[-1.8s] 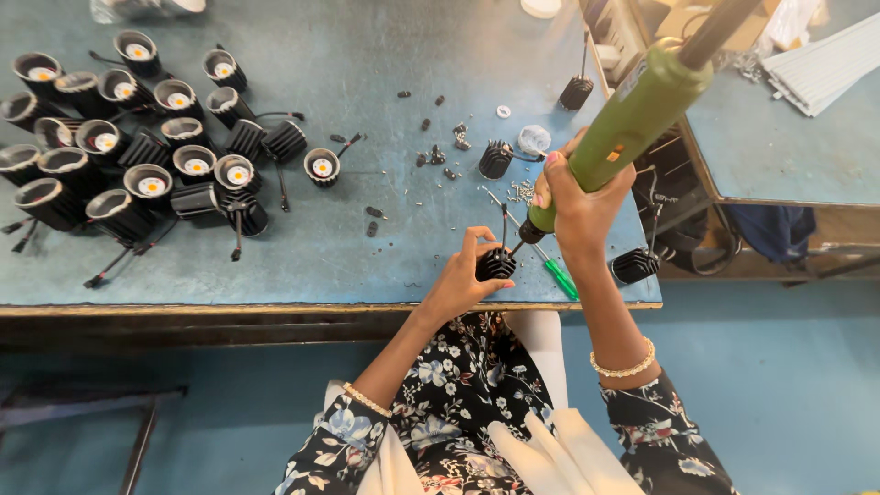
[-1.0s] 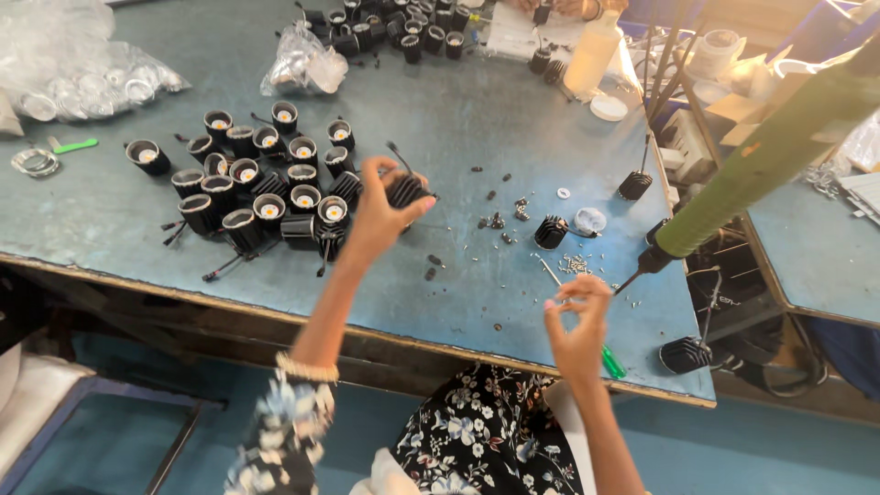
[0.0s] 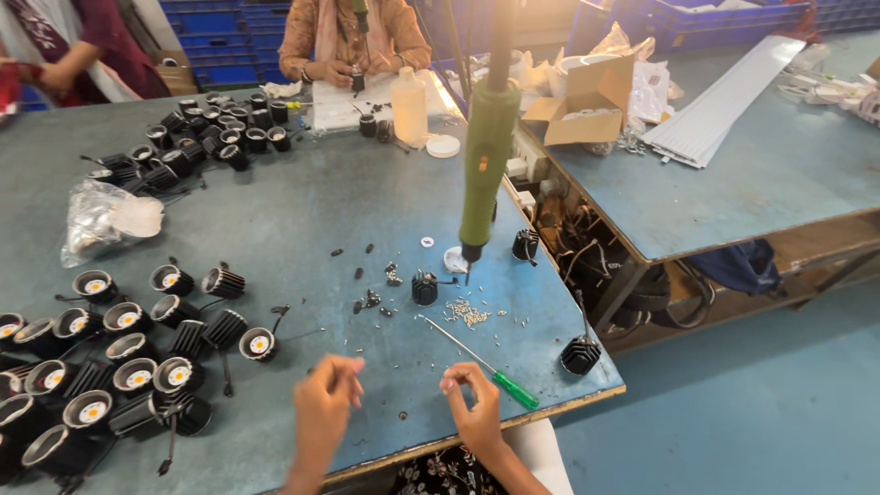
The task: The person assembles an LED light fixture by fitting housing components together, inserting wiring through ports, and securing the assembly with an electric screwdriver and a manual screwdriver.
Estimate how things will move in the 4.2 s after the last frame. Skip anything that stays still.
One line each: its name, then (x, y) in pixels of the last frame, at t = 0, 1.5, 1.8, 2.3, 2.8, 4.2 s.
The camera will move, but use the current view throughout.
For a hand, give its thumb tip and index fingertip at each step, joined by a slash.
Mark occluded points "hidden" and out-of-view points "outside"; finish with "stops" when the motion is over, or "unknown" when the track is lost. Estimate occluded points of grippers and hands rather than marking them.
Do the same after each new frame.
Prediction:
black finned LED light housing: (525, 245) (435, 400) (430, 404) (438, 413) (442, 412) (447, 412)
left hand: (353, 367)/(360, 371) (434, 423)/(416, 361) (431, 426)/(419, 362) (448, 436)/(427, 378) (433, 431)/(427, 403) (433, 415)/(442, 400)
right hand: (450, 377)/(449, 376) (426, 424)/(430, 377) (436, 409)/(433, 393) (435, 426)/(435, 405) (441, 423)/(439, 405) (446, 422)/(440, 411)

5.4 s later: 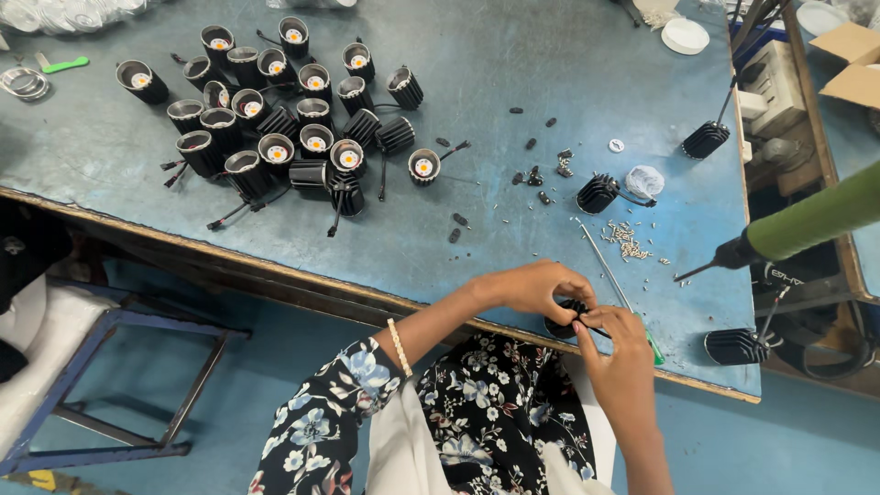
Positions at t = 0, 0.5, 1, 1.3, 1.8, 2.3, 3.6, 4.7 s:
left hand: (570, 320)/(590, 309) (579, 318)/(579, 294) (580, 312)/(572, 286) (573, 313)/(575, 292) (573, 304)/(579, 296) stops
right hand: (576, 328)/(588, 322) (585, 325)/(590, 316) (591, 314)/(591, 304) (591, 310)/(589, 300) (593, 315)/(607, 297) (573, 330)/(589, 306) (581, 317)/(589, 305) (582, 323)/(598, 297)

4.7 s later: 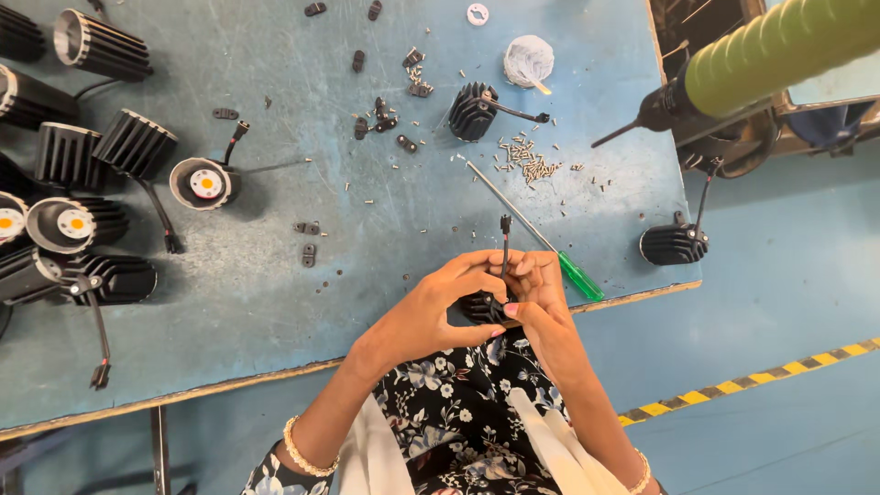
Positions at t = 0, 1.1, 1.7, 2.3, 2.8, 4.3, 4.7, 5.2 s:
green electric screwdriver: (777, 58) (777, 58) (777, 58) (777, 58) (777, 58) (663, 135) (647, 109) (637, 83)
black finned LED light housing: (484, 304) (481, 316) (485, 312) (478, 318) (481, 322) (485, 316) stops
right hand: (511, 313)/(521, 272) (502, 307)/(508, 260) (502, 305)/(512, 258) (508, 288)/(500, 260) (480, 187)/(485, 179) (604, 186)/(610, 188) (563, 179)/(567, 182) (546, 164)/(552, 167)

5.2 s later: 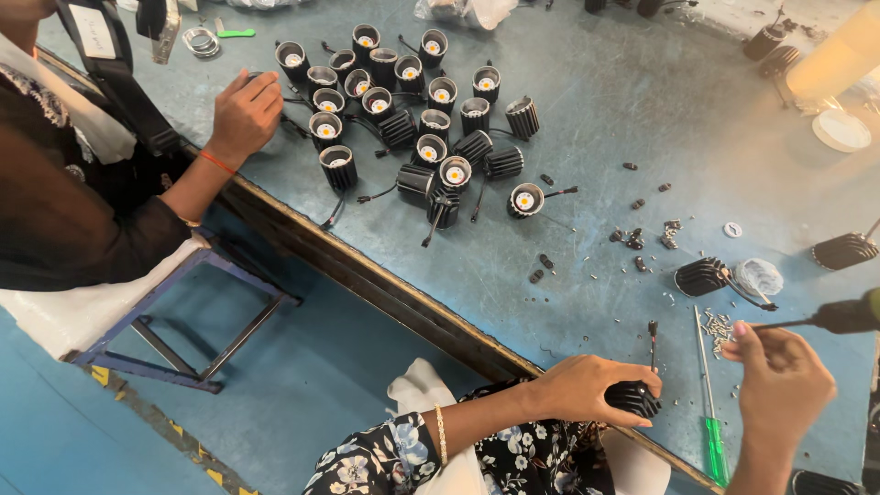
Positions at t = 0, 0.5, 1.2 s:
green electric screwdriver: (853, 315) outside outside
right hand: (741, 330)/(742, 337) (779, 353)/(793, 366) (802, 422)/(800, 416)

